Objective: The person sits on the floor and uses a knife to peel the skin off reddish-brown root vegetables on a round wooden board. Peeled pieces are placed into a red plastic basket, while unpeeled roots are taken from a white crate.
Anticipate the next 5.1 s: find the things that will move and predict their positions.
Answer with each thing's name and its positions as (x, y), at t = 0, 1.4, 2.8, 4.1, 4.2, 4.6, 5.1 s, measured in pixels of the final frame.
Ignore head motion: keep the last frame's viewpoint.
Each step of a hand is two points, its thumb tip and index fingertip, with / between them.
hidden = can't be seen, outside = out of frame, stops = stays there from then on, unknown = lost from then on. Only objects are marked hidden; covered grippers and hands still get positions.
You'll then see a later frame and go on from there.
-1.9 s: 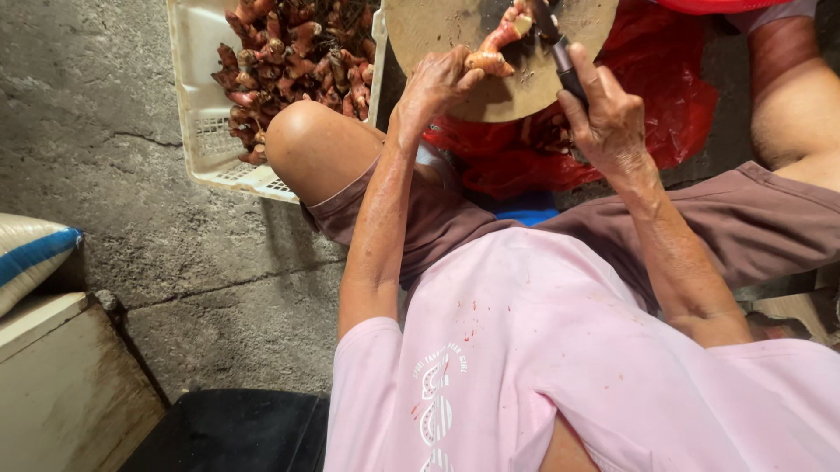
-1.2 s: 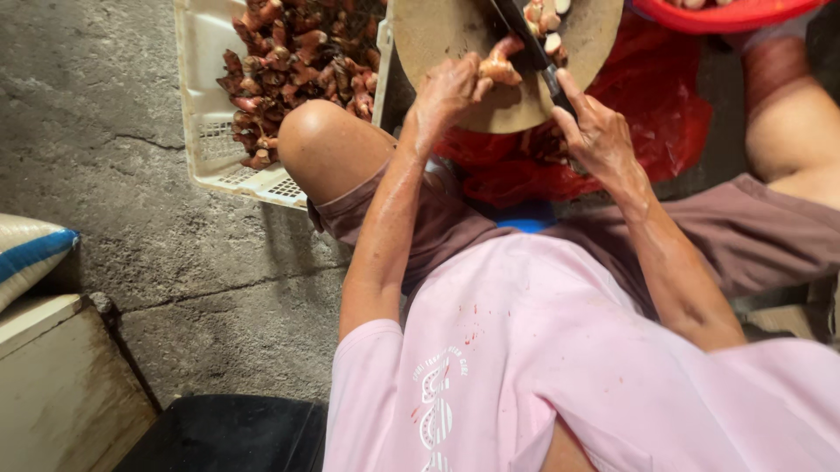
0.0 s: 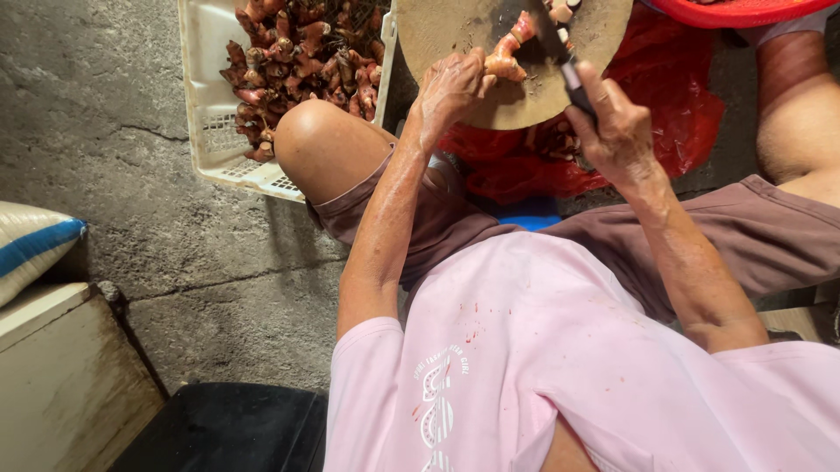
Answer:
large black-handled knife: (558, 50) (539, 59) (542, 47) (547, 51) (555, 50) (536, 61) (532, 65)
left hand: (498, 69)/(478, 62) (501, 52)/(485, 48) (513, 60)/(493, 44) (501, 53)/(495, 32) (503, 53)/(496, 32) (504, 53)/(495, 36) (501, 54)/(495, 40)
right hand: (568, 109)/(576, 63) (559, 115)/(570, 71) (558, 105)/(570, 59) (560, 109)/(571, 63) (567, 111)/(583, 66) (555, 123)/(564, 81) (548, 119)/(556, 77)

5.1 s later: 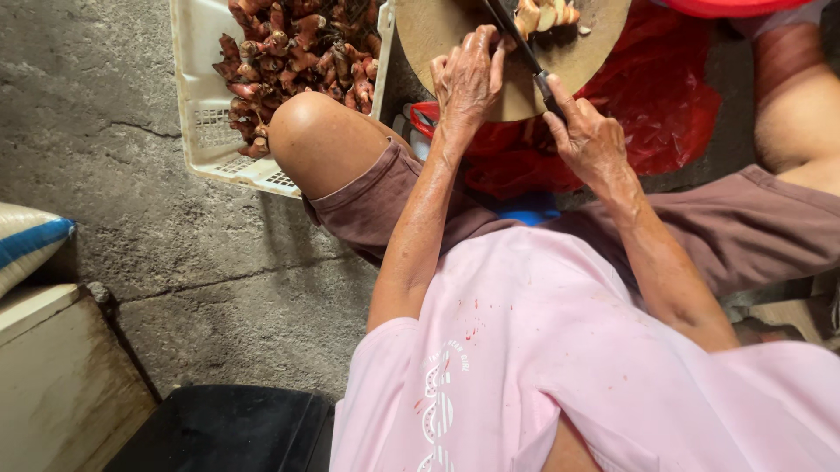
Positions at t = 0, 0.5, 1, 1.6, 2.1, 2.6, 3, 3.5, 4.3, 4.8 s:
large black-handled knife: (529, 58) (523, 59) (518, 63) (673, 19) (589, 32) (643, 24) (638, 29) (571, 23) (546, 46) (576, 34)
curved reddish root: (503, 42) (494, 45) (489, 44) (549, 91) hidden hidden hidden hidden hidden hidden
branched reddish root: hidden hidden hidden hidden hidden hidden (318, 109) (316, 43) (502, 37) (507, 39)
left hand: (498, 47)/(492, 33) (495, 50)/(485, 26) (492, 54)/(481, 28) (547, 101)/(538, 82) (299, 86)/(284, 78) (300, 103)/(287, 99) (323, 113)/(311, 114) (323, 83)/(284, 53) (503, 74)/(479, 48) (505, 72)/(487, 59)
right hand: (546, 113)/(553, 70) (542, 113)/(547, 70) (541, 119)/(546, 77) (652, 59)/(684, 13) (607, 94)/(621, 51) (670, 106)/(685, 66) (661, 112)/(681, 75) (593, 106)/(609, 60) (554, 110)/(569, 64) (569, 99)/(592, 54)

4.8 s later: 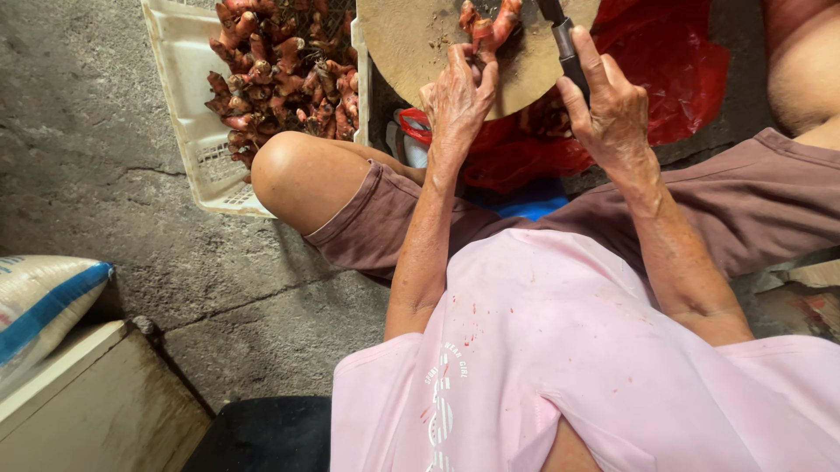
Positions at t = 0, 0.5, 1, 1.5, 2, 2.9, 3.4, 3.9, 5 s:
large black-handled knife: (556, 16) (558, 20) (547, 26) (525, 34) (523, 38) (610, 22) (556, 37) (535, 96) (505, 58)
branched reddish root: (488, 29) (493, 29) (496, 23) (492, 29) (488, 31) (485, 24) (492, 39) (464, 44) (468, 49)
left hand: (491, 64)/(471, 52) (503, 60)/(477, 50) (506, 57)/(480, 48) (496, 55)/(488, 47) (494, 48)/(475, 49) (489, 42)/(473, 41) (482, 62)/(475, 32) (463, 54)/(445, 47) (477, 63)/(463, 46)
right hand: (560, 83)/(576, 34) (557, 88)/(573, 39) (554, 83)/(566, 33) (548, 91)/(555, 45) (541, 94)/(549, 50) (617, 61)/(625, 18) (580, 96)/(590, 49) (561, 160)/(571, 116) (532, 113)/(529, 71)

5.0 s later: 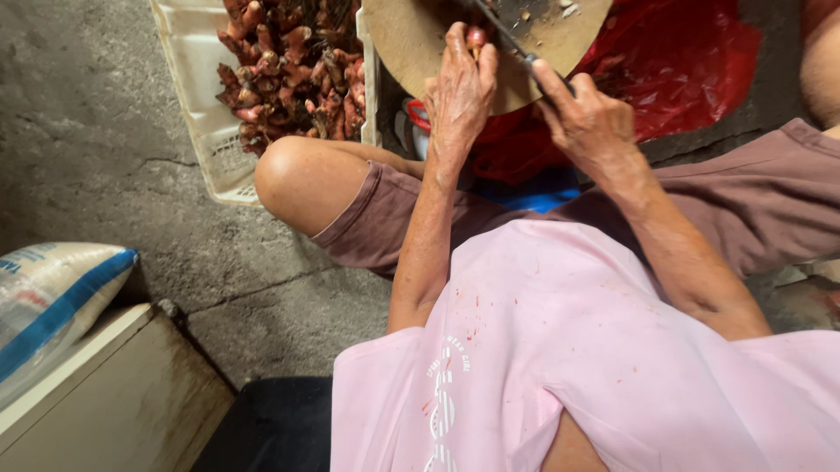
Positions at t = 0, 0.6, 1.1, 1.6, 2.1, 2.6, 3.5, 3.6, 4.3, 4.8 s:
large black-handled knife: (514, 46) (537, 20) (536, 28) (515, 34) (525, 30) (496, 36) (691, 13) (684, 16) (653, 6) (549, 7)
branched reddish root: (476, 35) (481, 22) (480, 20) (476, 6) (488, 11) (472, 24) hidden hidden hidden hidden
short reddish root chunk: hidden hidden hidden hidden hidden hidden (603, 23) (567, 11) (491, 14) outside
left hand: (486, 50)/(472, 33) (471, 37)/(459, 22) (477, 37)/(464, 15) (484, 31)/(478, 33) (490, 30)/(477, 9) (475, 48)/(468, 38) (601, 36)/(596, 2) (564, 29)/outside (587, 78)/(595, 30) (488, 22)/outside
right hand: (542, 103)/(540, 60) (548, 94)/(563, 45) (552, 89)/(563, 42) (538, 93)/(536, 50) (543, 99)/(550, 53) (521, 105)/(524, 57) (678, 113)/(719, 53) (668, 110)/(709, 50) (642, 90)/(684, 36) (572, 81)/(589, 28)

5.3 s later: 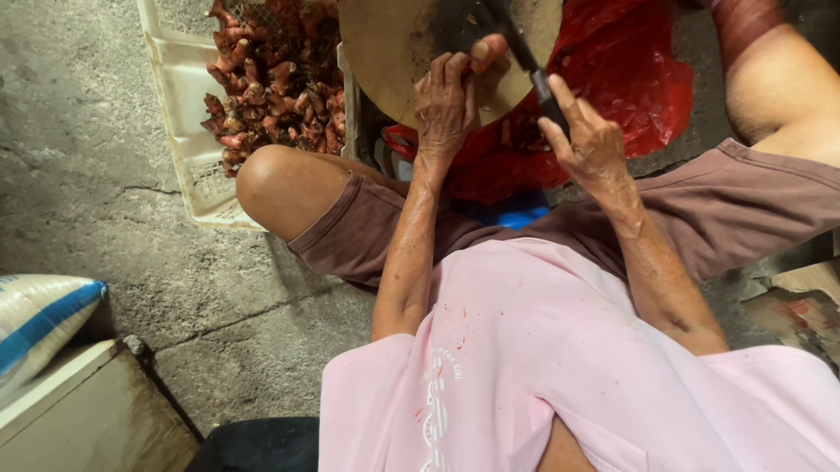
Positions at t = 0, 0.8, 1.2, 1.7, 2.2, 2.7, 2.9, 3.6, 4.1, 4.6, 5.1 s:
large black-handled knife: (525, 55) (504, 48) (493, 55) (512, 32) (503, 36) (491, 48) (500, 52) (482, 56) (484, 61) (479, 69) (479, 71)
short reddish root chunk: (484, 54) (472, 55) (478, 53) (479, 47) (471, 46) (471, 58) (470, 61) (464, 67) stops
left hand: (470, 76)/(465, 56) (469, 77)/(460, 53) (469, 78)/(460, 55) (457, 70)/(454, 44) (455, 70)/(447, 45) (454, 75)/(447, 59) (457, 76)/(448, 58) (454, 68)/(447, 59) (459, 72)/(450, 67) (461, 80)/(451, 72) (460, 72)/(448, 65)
right hand: (545, 122)/(558, 76) (528, 108)/(534, 63) (521, 113)/(524, 67) (536, 95)/(546, 46) (532, 100)/(539, 54) (524, 108)/(527, 64) (523, 115)/(527, 72) (512, 107)/(513, 64) (517, 113)/(514, 70) (509, 121)/(508, 76) (512, 124)/(510, 81)

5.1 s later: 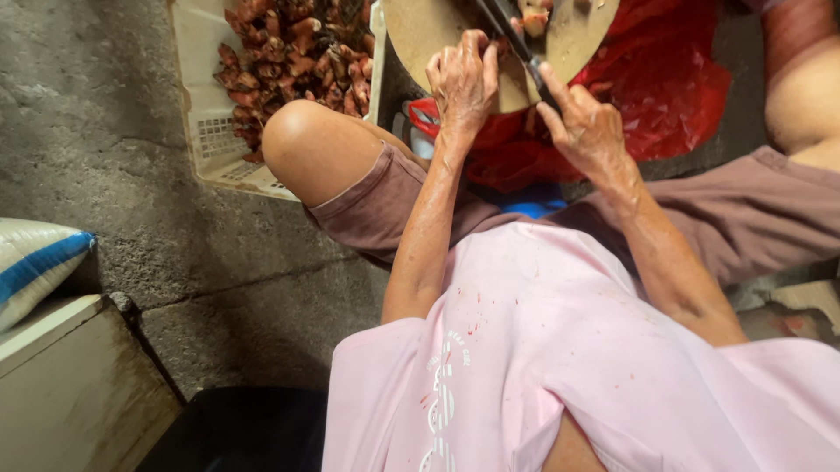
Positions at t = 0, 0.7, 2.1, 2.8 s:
large black-handled knife: (521, 50) (519, 48) (603, 17) outside
left hand: (493, 50)/(483, 42) (485, 49)/(478, 43) (369, 13)/(372, 3) (399, 87)/(388, 83)
right hand: (541, 110)/(547, 65) (537, 108)/(543, 61) (607, 53)/(625, 5) (787, 183)/(808, 149)

